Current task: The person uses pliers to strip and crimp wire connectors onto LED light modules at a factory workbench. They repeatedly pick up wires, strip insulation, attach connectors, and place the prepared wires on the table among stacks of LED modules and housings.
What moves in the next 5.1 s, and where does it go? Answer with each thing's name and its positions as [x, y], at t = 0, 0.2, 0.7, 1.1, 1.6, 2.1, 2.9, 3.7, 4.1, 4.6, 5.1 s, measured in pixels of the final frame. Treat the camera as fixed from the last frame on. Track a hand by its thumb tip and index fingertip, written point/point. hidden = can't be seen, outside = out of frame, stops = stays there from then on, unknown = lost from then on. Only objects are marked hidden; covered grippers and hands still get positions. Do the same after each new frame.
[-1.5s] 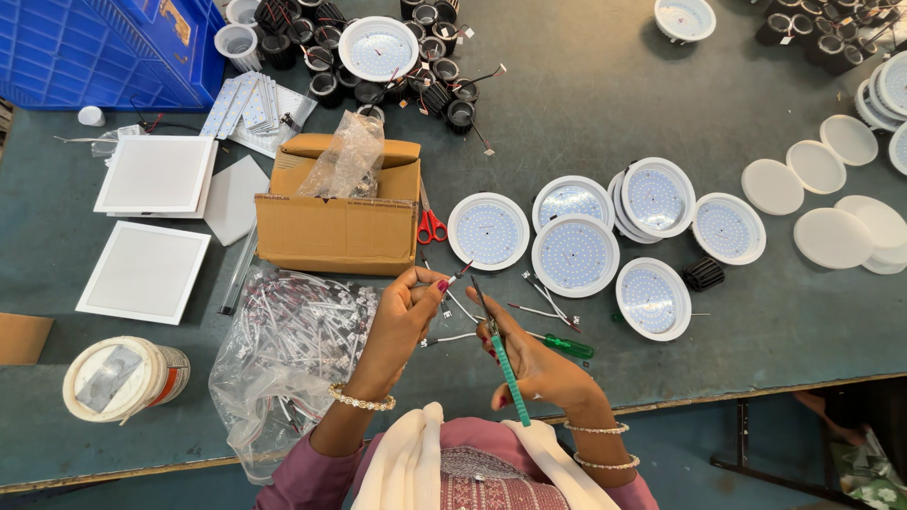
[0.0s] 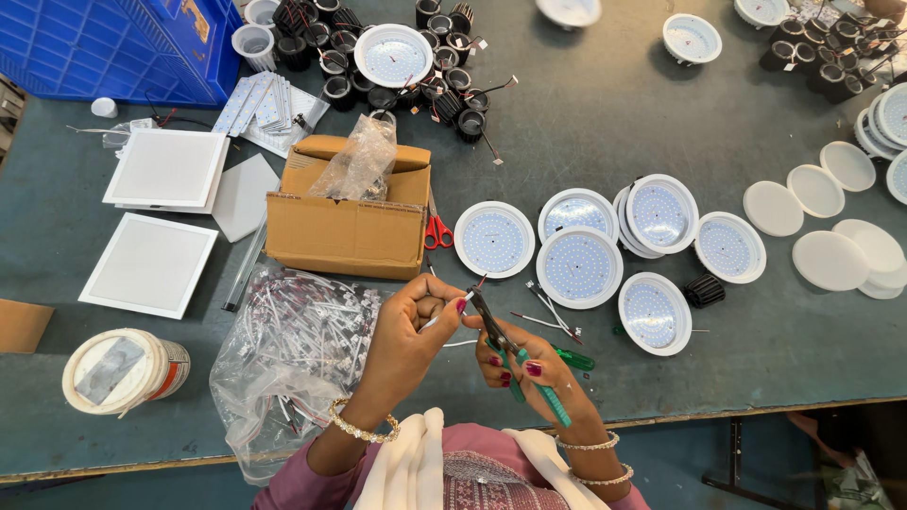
green-handled wire stripper pliers: [506, 347] [507, 350] [504, 355] [499, 352] [490, 357] [498, 353] [503, 376] [505, 395] [499, 393] stops
short white connector wire: [448, 312] [445, 314] [444, 316] [441, 313] [441, 308] [436, 307] [441, 324] [424, 345] [418, 348] [424, 346] [436, 346]
left hand: [459, 307]/[460, 307] [459, 312]/[460, 312] [458, 314]/[457, 315] [457, 312]/[454, 305] [456, 307]/[452, 303] [455, 304]/[452, 307] [447, 322]/[460, 336] [453, 344]/[461, 352] [448, 334]/[449, 323] [443, 331]/[447, 323] [444, 339]/[451, 328]
right hand: [530, 364]/[468, 322] [530, 369]/[468, 329] [524, 373]/[466, 336] [512, 370]/[464, 329] [505, 345]/[467, 314] [524, 429]/[464, 312] [549, 412]/[465, 340] [532, 438]/[473, 352] [518, 451]/[473, 349] [558, 385]/[464, 350] [537, 421]/[466, 363]

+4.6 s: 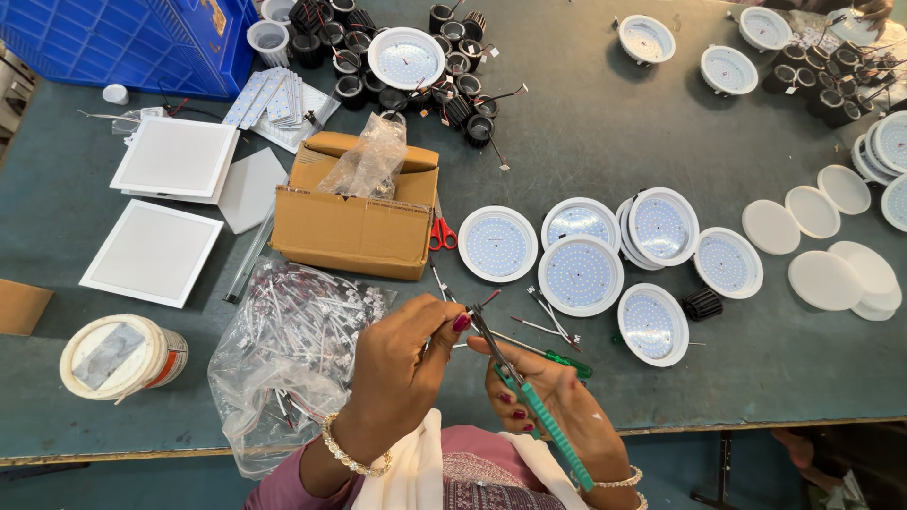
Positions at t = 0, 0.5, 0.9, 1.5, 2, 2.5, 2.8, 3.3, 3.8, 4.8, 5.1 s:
green-handled wire stripper pliers: [512, 378] [512, 373] [509, 372] [484, 350] [465, 328] [460, 309] stops
short white connector wire: [437, 334] [449, 334] [435, 340] [415, 290] [376, 258] [436, 320] [451, 334] [482, 227] [387, 244] [401, 231] [384, 266]
left hand: [456, 321]/[460, 313] [457, 327]/[464, 317] [457, 323]/[464, 315] [412, 292]/[424, 290] [405, 244]/[408, 248] [423, 316]/[418, 321] [440, 308]/[440, 328] [404, 231]/[478, 220] [355, 221]/[355, 246] [393, 254]/[430, 266] [367, 247]/[367, 257]
right hand: [568, 372]/[473, 343] [547, 407]/[474, 355] [538, 403]/[474, 360] [490, 405]/[472, 299] [463, 343]/[461, 302] [466, 345]/[466, 320] [491, 352]/[485, 347] [497, 263]/[481, 284] [433, 295]/[430, 290] [438, 307]/[433, 295] [415, 326]/[410, 332]

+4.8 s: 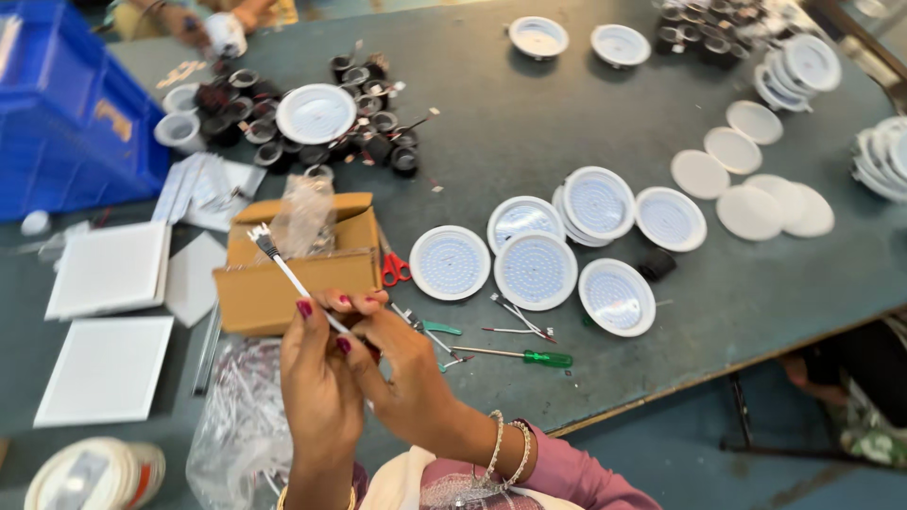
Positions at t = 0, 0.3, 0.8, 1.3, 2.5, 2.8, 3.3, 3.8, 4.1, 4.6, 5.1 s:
green-handled wire stripper pliers: [424, 330] [424, 330] [424, 330] [424, 330] [424, 330] [424, 330] [424, 330] [424, 330] [424, 330] [430, 341] [457, 363]
short white connector wire: [296, 283] [288, 322] [308, 348] [277, 313] [491, 328] [510, 320] [520, 318] [527, 335] stops
short white connector wire: hidden hidden hidden hidden hidden hidden [365, 352] [371, 352] [371, 352] [360, 363] [389, 349]
left hand: [294, 308]/[336, 308] [272, 307]/[273, 316] [286, 347]/[295, 385] [250, 281]/[258, 293] [403, 343]/[388, 328] [388, 350]/[380, 345] [367, 351]/[362, 350] [373, 343]/[384, 343] [372, 342]/[384, 340] [366, 357]/[377, 353] [394, 346]/[402, 344]
right hand: [352, 344]/[347, 334] [337, 368]/[338, 374] [397, 428]/[394, 429] [411, 291]/[409, 305] [510, 344]/[507, 344] [525, 337]/[529, 332] [523, 327]/[525, 324] [500, 353]/[495, 343] [453, 365]/[458, 332] [429, 354]/[431, 334] [463, 419]/[436, 343]

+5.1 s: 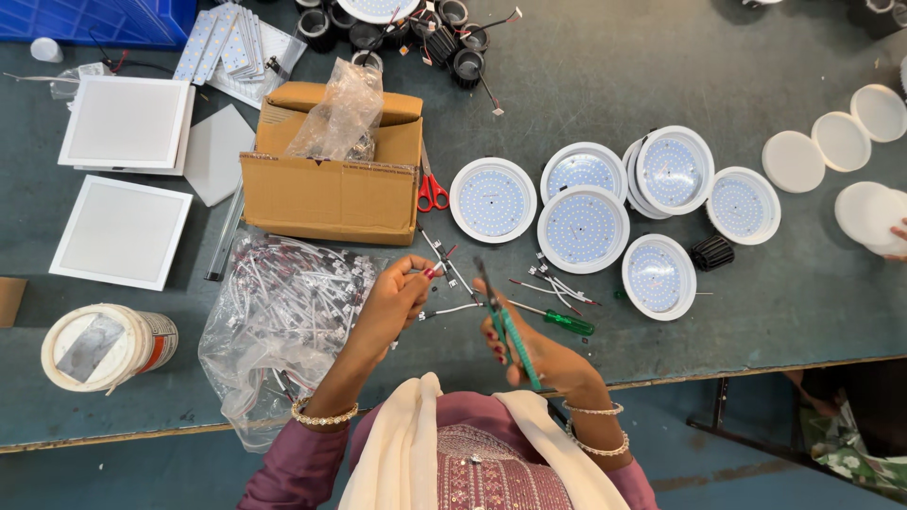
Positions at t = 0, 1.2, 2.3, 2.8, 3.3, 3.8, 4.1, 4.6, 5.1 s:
green-handled wire stripper pliers: [500, 317] [499, 333] [502, 348] [487, 338] [483, 340] [487, 340] [488, 345] [485, 340] [479, 340]
short white connector wire: [422, 279] [443, 296] [430, 331] [421, 308] [415, 303] [407, 308] stops
left hand: [428, 277]/[437, 276] [456, 293]/[459, 289] [451, 323]/[451, 318] [444, 305]/[438, 287] [437, 293]/[434, 283] [432, 292]/[434, 291] [435, 292]/[436, 294] [428, 287]/[431, 299] [424, 285]/[432, 294]
right hand: [497, 380]/[477, 286] [545, 336]/[468, 314] [542, 376]/[473, 339] [522, 355]/[462, 319] [530, 456]/[454, 316] [554, 358]/[458, 321] [560, 413]/[460, 331] [527, 391]/[456, 327] [512, 385]/[452, 322]

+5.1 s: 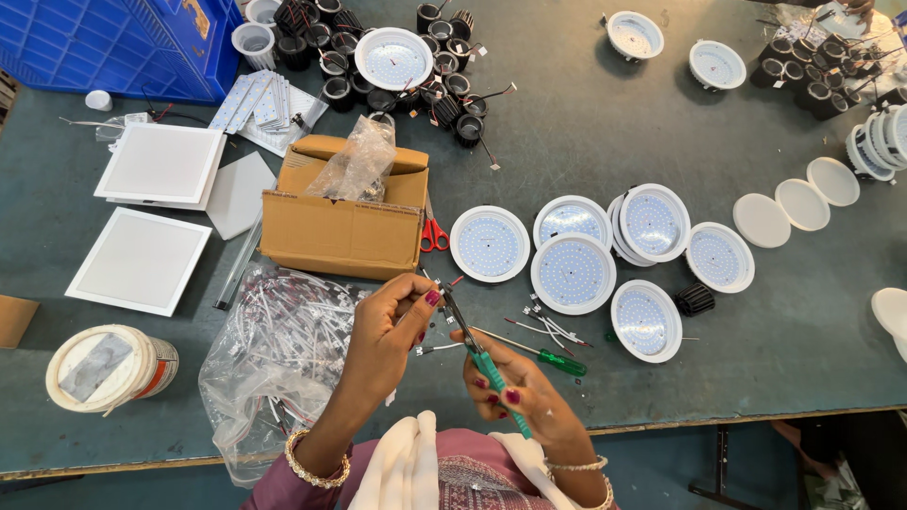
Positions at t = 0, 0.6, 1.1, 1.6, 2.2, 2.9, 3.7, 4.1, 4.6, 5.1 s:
green-handled wire stripper pliers: [478, 353] [457, 335] [430, 328] stops
short white connector wire: [557, 326] [557, 326] [557, 326] [557, 326] [557, 326] [557, 326] [401, 289] [474, 309] [550, 321] [552, 313]
short white connector wire: [415, 319] [387, 298] [406, 297] [451, 277] [397, 280] [461, 282] hidden hidden hidden hidden
left hand: [433, 295]/[439, 306] [401, 272]/[416, 283] [408, 296]/[413, 302] [384, 261]/[418, 267] [359, 249]/[384, 269] [446, 303]/[435, 316] [418, 284]/[422, 276] [473, 300]/[470, 290] [450, 294]/[456, 290] [454, 298]/[457, 294]
right hand: [508, 381]/[454, 336] [461, 374]/[451, 318] [460, 313]/[455, 278] [482, 322]/[474, 321] [457, 335]/[455, 332] [471, 386]/[471, 383] [464, 308]/[459, 303] [492, 318]/[490, 317] [570, 327]/[569, 322] [566, 323]/[567, 320]

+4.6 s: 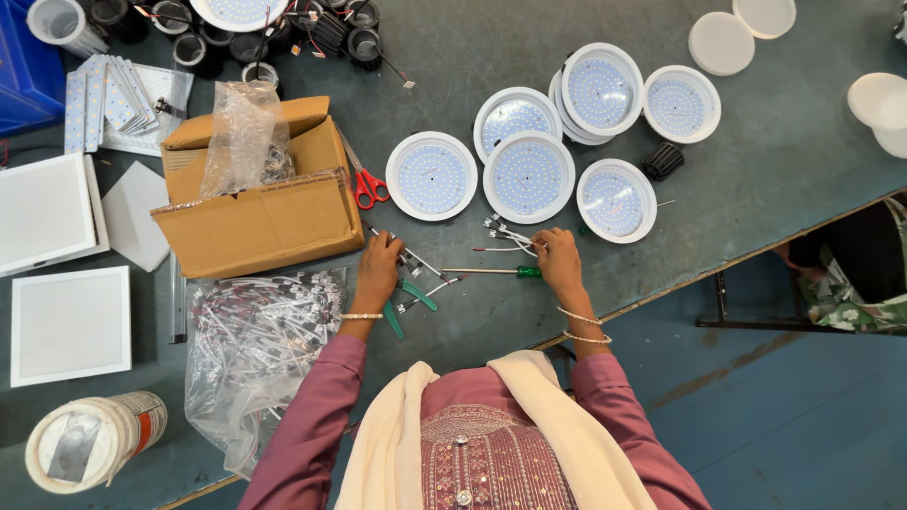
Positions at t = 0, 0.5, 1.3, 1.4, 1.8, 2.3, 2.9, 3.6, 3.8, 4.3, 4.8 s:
green-handled wire stripper pliers: [395, 290] [395, 290] [395, 290] [395, 290] [395, 290] [400, 283] [440, 294] [453, 275] [466, 275] [462, 285] [441, 336]
short white connector wire: [385, 242] [387, 243] [376, 249] [362, 256] [330, 274] [338, 286] [375, 293] [377, 289] [393, 282] [365, 297] [375, 310]
left hand: [396, 254]/[401, 248] [400, 258]/[402, 254] [377, 246]/[375, 242] [363, 252]/[364, 247] [330, 271]/[344, 271] [339, 280]/[353, 281] [373, 289]/[384, 284] [353, 283]/[349, 264] [354, 284]/[316, 262] [375, 289]/[390, 284] [384, 300]/[390, 293]
right hand: [534, 244]/[532, 238] [530, 240]/[531, 235] [520, 240]/[519, 230] [492, 258]/[490, 246] [382, 320]/[403, 285] [402, 278]/[399, 273] [449, 332]/[428, 296] [421, 307]/[426, 291] [434, 297]/[440, 292] [457, 324]/[448, 275] [457, 419]/[407, 320]

